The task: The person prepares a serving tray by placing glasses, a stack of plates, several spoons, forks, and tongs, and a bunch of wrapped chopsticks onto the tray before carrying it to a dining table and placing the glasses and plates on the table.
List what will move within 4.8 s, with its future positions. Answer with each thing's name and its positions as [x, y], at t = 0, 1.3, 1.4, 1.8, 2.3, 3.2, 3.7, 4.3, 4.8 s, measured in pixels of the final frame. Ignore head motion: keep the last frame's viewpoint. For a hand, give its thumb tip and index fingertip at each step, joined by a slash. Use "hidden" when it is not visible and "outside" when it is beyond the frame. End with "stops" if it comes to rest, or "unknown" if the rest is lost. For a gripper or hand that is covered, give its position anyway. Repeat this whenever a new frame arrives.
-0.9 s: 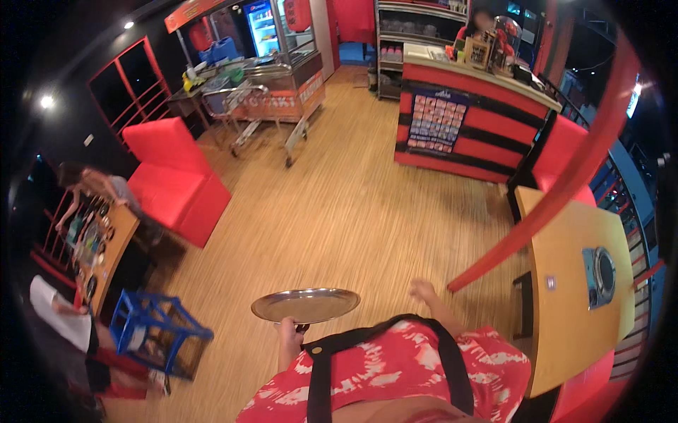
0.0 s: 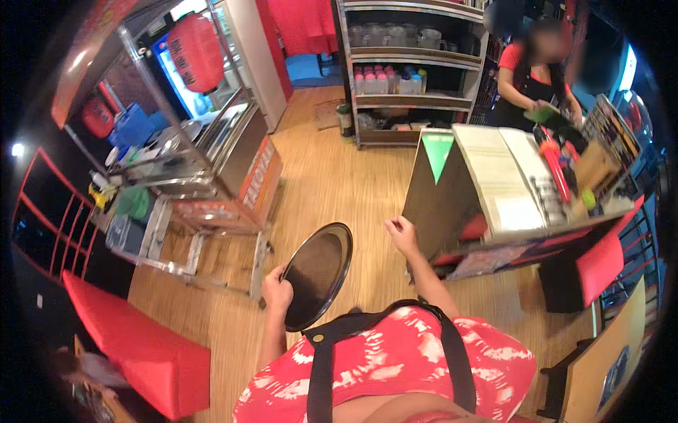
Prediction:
round metal serving tray: [316, 276] [368, 164] [377, 162] [378, 166] [365, 156] [420, 200] [384, 214] [361, 226] [359, 243]
clear plastic lidded pitcher: hidden [439, 102] [449, 104] [456, 104] [417, 89] [483, 140] [482, 134] [483, 112] [494, 112]
clear plastic lidded pitcher: hidden [389, 66] [389, 66] [389, 66] [389, 66] [428, 119] [424, 121] [422, 95] [433, 85]
left hand: [280, 278]/[283, 264] [361, 132]/[372, 113] [366, 131]/[375, 110] [369, 135]/[378, 114] [353, 126]/[371, 110] [420, 180]/[439, 149] [364, 197]/[379, 163] [344, 216]/[354, 194] [334, 233]/[343, 218]
right hand: [384, 218]/[386, 220] [418, 112]/[427, 116] [423, 115]/[429, 118] [428, 114]/[441, 119] [375, 113]/[394, 107] [449, 164]/[455, 157] [454, 147]/[460, 144] [455, 130]/[461, 124] [462, 124]/[469, 119]

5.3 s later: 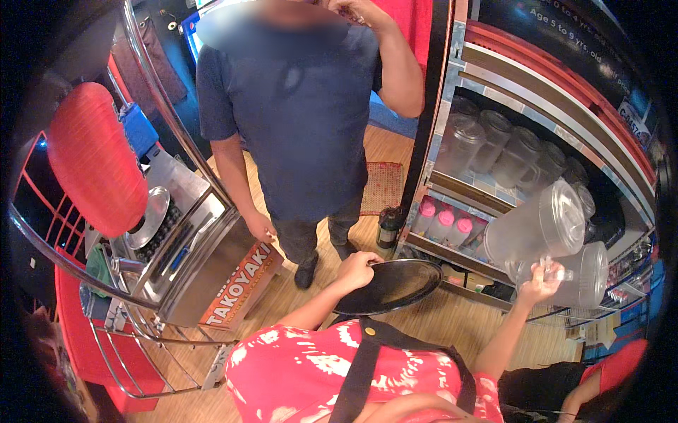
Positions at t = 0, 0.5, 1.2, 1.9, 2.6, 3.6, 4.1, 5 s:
round metal serving tray: [386, 287] [386, 273] [370, 280] [345, 280] [349, 291] [381, 360] [357, 330] [321, 263]
clear plastic lidded pitcher: [567, 277] [545, 297] [519, 280] [463, 254] [408, 195] [349, 171] [379, 152] [434, 153]
clear plastic lidded pitcher: [535, 227] [510, 262] [472, 266] [396, 282] [371, 246] [342, 218] [357, 181] [368, 125]
left hand: [371, 268]/[382, 262] [365, 261]/[370, 250] [353, 274]/[351, 265] [339, 288]/[338, 284] [338, 302]/[336, 301] [385, 365]/[385, 372] [368, 327]/[366, 333] [316, 266]/[318, 267]
right hand: [540, 263]/[550, 267] [518, 292]/[529, 290] [489, 289]/[499, 283] [423, 306]/[434, 296] [409, 232]/[413, 219] [362, 202]/[362, 191] [380, 176]/[381, 168] [412, 184]/[422, 179]

